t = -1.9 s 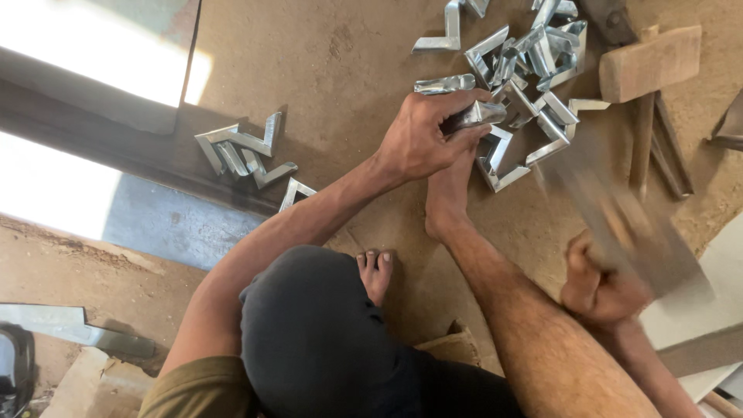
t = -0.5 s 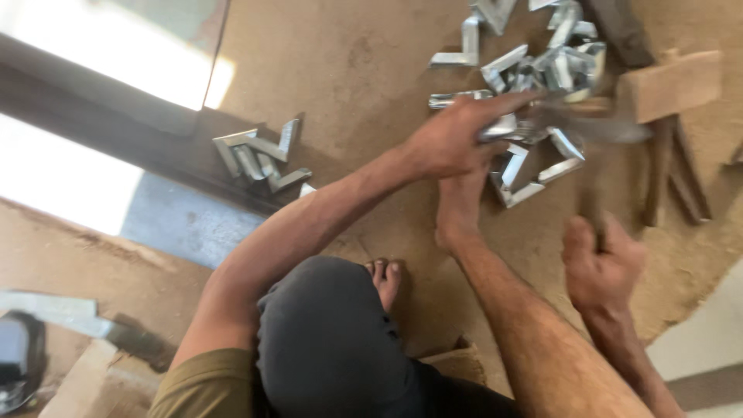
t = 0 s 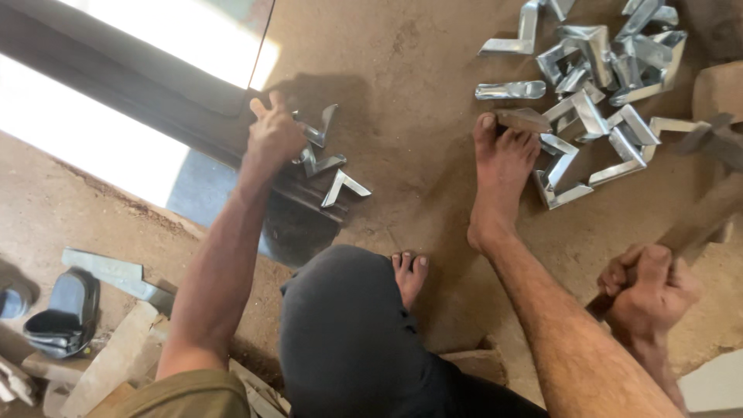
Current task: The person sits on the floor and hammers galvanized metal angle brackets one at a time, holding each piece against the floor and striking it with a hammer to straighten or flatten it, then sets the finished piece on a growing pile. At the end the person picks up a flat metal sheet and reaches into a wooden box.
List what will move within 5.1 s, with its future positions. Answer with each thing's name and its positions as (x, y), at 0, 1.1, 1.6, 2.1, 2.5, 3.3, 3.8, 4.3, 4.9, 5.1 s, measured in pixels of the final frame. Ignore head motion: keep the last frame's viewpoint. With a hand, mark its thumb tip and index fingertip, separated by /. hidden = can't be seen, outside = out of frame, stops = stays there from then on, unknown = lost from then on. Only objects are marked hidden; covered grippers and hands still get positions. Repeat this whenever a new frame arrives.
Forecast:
steel hammer with wooden handle: (702, 209) outside (601, 193) (672, 170) (686, 242) (709, 217) (688, 212) (697, 211) (637, 168) (583, 170)
galvanized angle bracket: (290, 130) (554, 119) (557, 121) (558, 112) (554, 121) (578, 98) hidden hidden hidden hidden
galvanized angle bracket: hidden hidden hidden hidden hidden hidden (409, 178) (543, 109) (547, 122) (544, 119)
left hand: (303, 129)/(289, 89) (557, 141)/(588, 76) (561, 141)/(575, 109) (553, 156)/(577, 109) (568, 139)/(573, 117) (495, 93)/(479, 39) (407, 174)/(408, 156) (554, 140)/(544, 105) (560, 145)/(576, 108) (551, 146)/(577, 110)
right hand: (488, 183)/(488, 111) (492, 142)/(523, 125) (609, 235)/(625, 248) (637, 233)/(628, 257) (660, 261)/(656, 265) (647, 255)/(629, 273) (634, 255)/(617, 272) (638, 257)/(619, 271) (631, 238)/(636, 258) (611, 240)/(626, 251)

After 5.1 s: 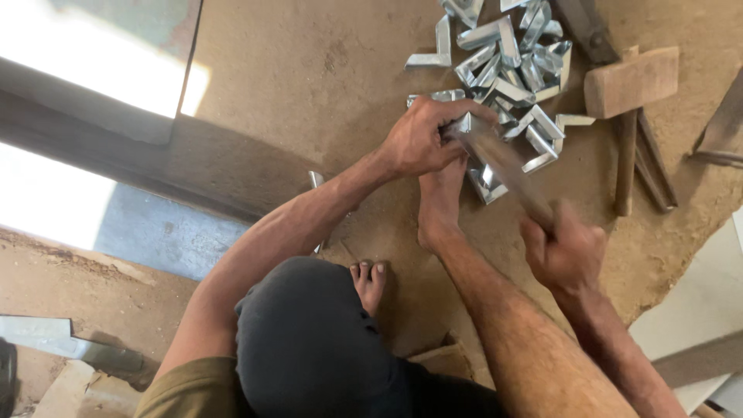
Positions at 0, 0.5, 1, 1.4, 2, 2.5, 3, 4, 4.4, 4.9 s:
steel hammer with wooden handle: (505, 168) (594, 168) (548, 169) (611, 198) (613, 192) (661, 296) (523, 167) (582, 233) (617, 185) (597, 183)
galvanized angle bracket: (464, 125) (470, 136) (467, 129) (518, 116) hidden hidden hidden hidden hidden hidden
galvanized angle bracket: hidden hidden hidden hidden (377, 155) (473, 129) (461, 130) (471, 129) (532, 115) hidden
left hand: (474, 149)/(490, 115) (474, 174)/(489, 119) (484, 144)/(495, 109) (516, 150)/(538, 60) (391, 176)/(402, 150) (484, 146)/(487, 100) (468, 148)/(484, 98) (483, 150)/(494, 111) (467, 107)/(451, 34) (344, 196)/(331, 171)
right hand: (536, 228)/(550, 236) (572, 225)/(567, 246) (531, 204)/(547, 195) (429, 173)/(451, 156) (556, 220)/(545, 235) (582, 266)/(566, 264) (536, 227)/(549, 237) (541, 225)/(536, 236) (573, 231)/(553, 257) (469, 188)/(480, 174)

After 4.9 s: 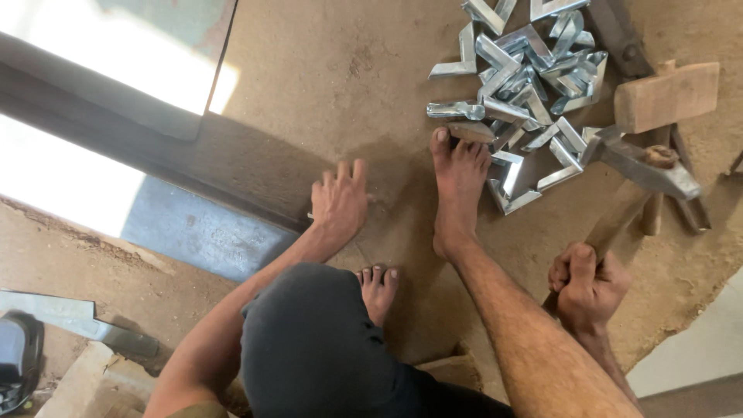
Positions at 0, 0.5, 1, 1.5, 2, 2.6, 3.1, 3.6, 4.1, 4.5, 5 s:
steel hammer with wooden handle: (627, 197) (634, 210) (697, 284) (528, 177) (636, 183) (597, 249) (651, 192) (621, 190) (708, 332) (525, 177) (595, 199)
galvanized angle bracket: (362, 200) (463, 124) (494, 137) (486, 131) (492, 143) (495, 137) (538, 101) hidden hidden hidden hidden
galvanized angle bracket: (335, 238) (335, 238) (335, 238) (335, 238) (335, 238) (335, 238) (335, 238) (397, 178) (499, 131) (489, 131) (485, 127)
left hand: (362, 199)/(351, 174) (459, 147)/(461, 116) (507, 156)/(514, 114) (496, 147)/(508, 108) (496, 179)/(515, 128) (507, 157)/(519, 124) (423, 180)/(420, 135) (412, 200)/(399, 170) (499, 152)/(514, 115) (491, 149)/(512, 109) (490, 159)/(506, 107)
right hand: (491, 197)/(504, 183) (443, 169)/(467, 136) (454, 159)/(474, 146) (518, 200)/(537, 210) (594, 233)/(589, 246) (561, 239)/(564, 249) (602, 242)/(583, 261) (583, 238)/(567, 258) (619, 283)/(605, 275) (562, 235)/(571, 232) (567, 234)/(575, 252)

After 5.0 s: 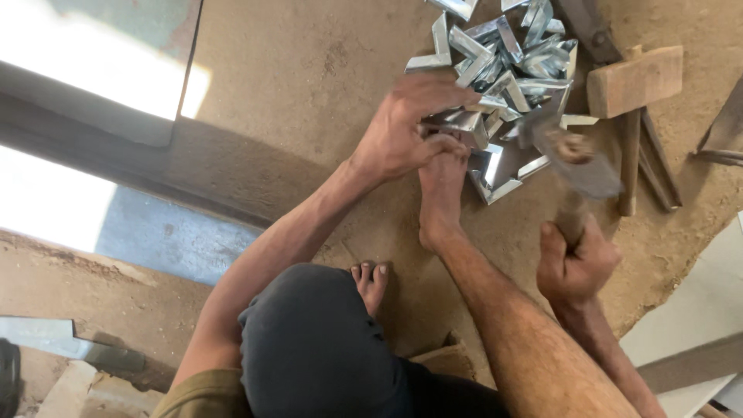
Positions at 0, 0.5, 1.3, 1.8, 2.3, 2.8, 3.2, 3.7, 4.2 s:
steel hammer with wooden handle: (572, 186) (528, 163) (584, 239) (550, 225) (550, 225) (550, 225) (550, 225) hidden hidden
galvanized angle bracket: (459, 123) (469, 129) (514, 99) hidden hidden hidden hidden hidden hidden
pile of galvanized angle brackets: (511, 79) (511, 79) (511, 79) (519, 76) (517, 45) (499, 39) (499, 39) hidden hidden
tapered iron anvil stake: (448, 122) (448, 122) (448, 122) (448, 122) (448, 122) (518, 165) (483, 165) (109, 409) outside
flat blue-grey metal sheet: (128, 225) (128, 225) (128, 225) (128, 225) (128, 225) (128, 225) (128, 225) (128, 225) (168, 243)
left hand: (469, 153)/(481, 100) (488, 141)/(492, 112) (518, 143)/(539, 40) (419, 132)/(478, 59) (384, 85)/(412, 9) (276, 207)/(260, 184) (332, 216)/(286, 146) (161, 390)/(153, 390) outside
right hand: (547, 222)/(555, 239) (533, 203)/(533, 206) (563, 260)/(573, 270) (470, 205)/(528, 142) (461, 146)/(493, 94) (500, 162)/(516, 152) (476, 154)/(486, 134) (299, 160)/(297, 149) (223, 194)/(226, 166)

